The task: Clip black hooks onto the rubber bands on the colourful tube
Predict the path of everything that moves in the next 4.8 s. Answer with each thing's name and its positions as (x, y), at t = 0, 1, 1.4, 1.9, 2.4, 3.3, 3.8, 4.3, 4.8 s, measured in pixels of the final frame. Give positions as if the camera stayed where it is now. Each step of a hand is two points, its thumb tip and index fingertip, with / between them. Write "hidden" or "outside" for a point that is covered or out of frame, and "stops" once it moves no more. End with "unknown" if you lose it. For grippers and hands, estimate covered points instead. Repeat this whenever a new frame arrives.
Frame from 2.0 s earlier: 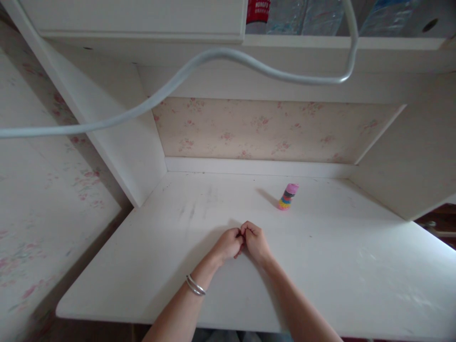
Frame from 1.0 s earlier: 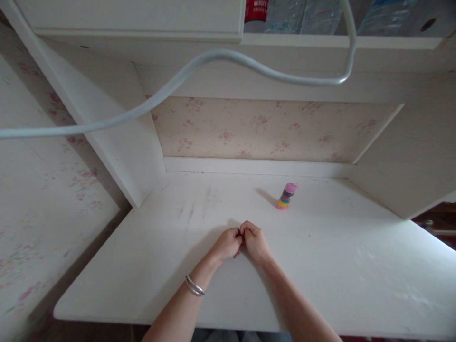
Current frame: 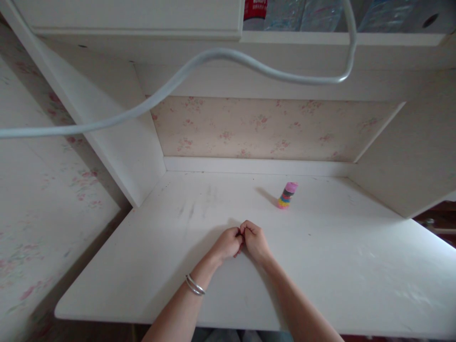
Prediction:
clear tube of colourful rubber bands: (286, 198) (283, 196) (239, 219) (244, 217) (242, 218) (244, 216) (247, 216) (242, 220) (241, 215)
pink tube cap: (291, 187) (286, 186) (222, 207) (228, 210) (226, 212) (227, 214) (231, 216) (224, 218) (222, 215)
bunch of black rubber bands: (289, 193) (284, 193) (231, 213) (236, 213) (234, 214) (236, 215) (239, 215) (232, 219) (231, 216)
left hand: (243, 239)/(244, 241) (244, 228)/(246, 229) (221, 208)/(217, 200) (228, 212)/(226, 204) (227, 212)/(226, 207) unknown
right hand: (242, 233)/(240, 234) (273, 198)/(279, 198) (243, 222)/(238, 220) (249, 213)/(247, 212) (246, 215)/(246, 215) (252, 211)/(248, 208) (254, 210)/(250, 207) (244, 217)/(244, 215) (243, 223)/(244, 214)

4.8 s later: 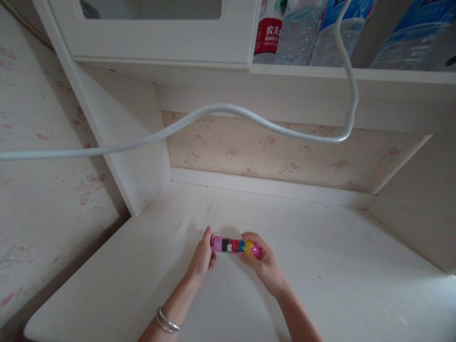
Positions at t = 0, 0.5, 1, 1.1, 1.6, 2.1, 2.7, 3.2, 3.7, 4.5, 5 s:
clear tube of colourful rubber bands: (237, 246) (246, 241) (220, 225) (217, 218) (222, 212) (219, 214) (224, 214) stops
pink tube cap: (217, 243) (227, 242) (211, 239) (206, 229) (210, 220) (205, 222) (210, 222) (204, 225) (196, 223) stops
bunch of black rubber bands: (226, 245) (237, 241) (216, 230) (212, 222) (216, 216) (212, 218) (216, 218) stops
left hand: (212, 230)/(220, 242) (231, 245)/(229, 235) (206, 228)/(214, 237) (200, 225)/(205, 228) (203, 216)/(208, 230) (209, 220)/(209, 225) (209, 222)/(207, 219) (201, 218)/(205, 229) (197, 227)/(195, 218) (203, 225)/(206, 222) (208, 227)/(211, 225)
right hand: (240, 255)/(243, 242) (254, 239)/(258, 227) (219, 217)/(218, 222) (217, 212)/(215, 217) (220, 207)/(220, 212) (215, 211)/(215, 215) (221, 210)/(219, 213) (222, 210)/(221, 213) (216, 213)/(219, 214) (220, 213)/(222, 216) (221, 212)/(222, 218)

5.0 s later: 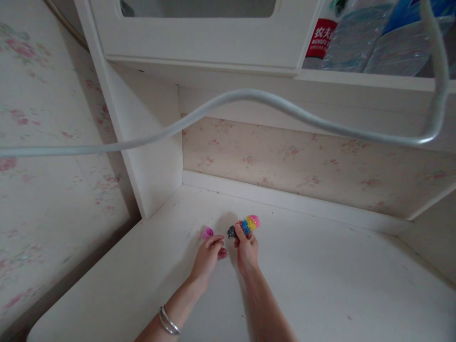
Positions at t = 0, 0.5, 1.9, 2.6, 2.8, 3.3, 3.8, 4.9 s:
left hand: (223, 241)/(225, 237) (222, 241)/(224, 234) (225, 243)/(222, 252) (223, 241)/(222, 244) (223, 242)/(222, 241) (226, 240)/(227, 242) (229, 244)/(230, 249) (232, 251)/(233, 233)
right hand: (238, 225)/(238, 231) (235, 226)/(235, 229) (228, 232)/(229, 235) (236, 227)/(236, 229) (235, 229)/(238, 228) (234, 227)/(234, 230) (233, 229)/(233, 231) (241, 226)/(237, 231)

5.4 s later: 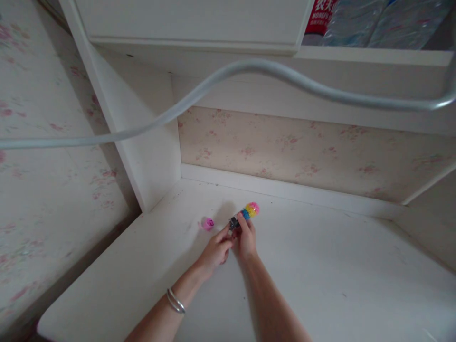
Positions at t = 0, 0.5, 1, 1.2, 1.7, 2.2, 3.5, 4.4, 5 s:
left hand: (234, 244)/(236, 224) (237, 246)/(237, 231) (235, 234)/(235, 235) (232, 232)/(234, 237) (230, 232)/(229, 228) (230, 231)/(229, 226) (232, 233)/(230, 230) (237, 243)/(237, 225) (235, 231)/(237, 237)

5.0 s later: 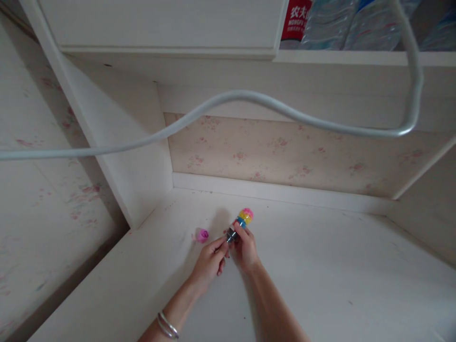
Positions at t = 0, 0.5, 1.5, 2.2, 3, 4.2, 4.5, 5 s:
bunch of black rubber bands: (232, 235) (228, 235) (227, 248) (226, 238) (225, 238) (219, 241) (225, 238) (227, 238)
left hand: (230, 241)/(233, 247) (228, 241)/(230, 249) (221, 243)/(222, 244) (229, 256)/(233, 236) (233, 262)/(228, 232) (227, 241)/(226, 237) (227, 242)/(229, 236) (227, 240)/(230, 238)
right hand: (236, 223)/(232, 229) (232, 225)/(230, 230) (237, 221)/(237, 224) (231, 227)/(229, 234) (230, 227)/(228, 233) (229, 226)/(223, 234) (235, 223)/(227, 230) (235, 222)/(229, 228)

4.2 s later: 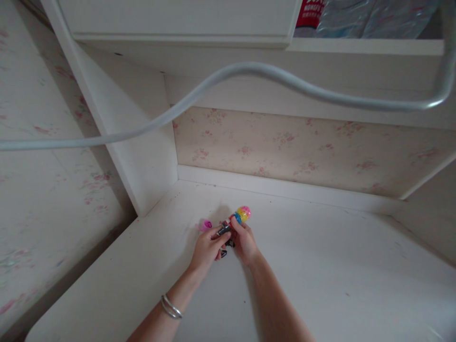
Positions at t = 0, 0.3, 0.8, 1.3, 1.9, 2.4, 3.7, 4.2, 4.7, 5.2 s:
clear tube of colourful rubber bands: (236, 220) (239, 217) (240, 218) (240, 219) (240, 218) (239, 219) (247, 216) (243, 217) stops
bunch of black rubber bands: (224, 230) (230, 228) (232, 228) (232, 226) (228, 226) (226, 233) (226, 239) stops
right hand: (233, 218)/(227, 226) (238, 215)/(230, 221) (239, 215)/(232, 220) (240, 214)/(233, 219) (240, 215)/(233, 220) (237, 215)/(232, 220) (241, 215)/(238, 220) (244, 214)/(236, 220) (234, 219)/(232, 226) (240, 215)/(234, 226)

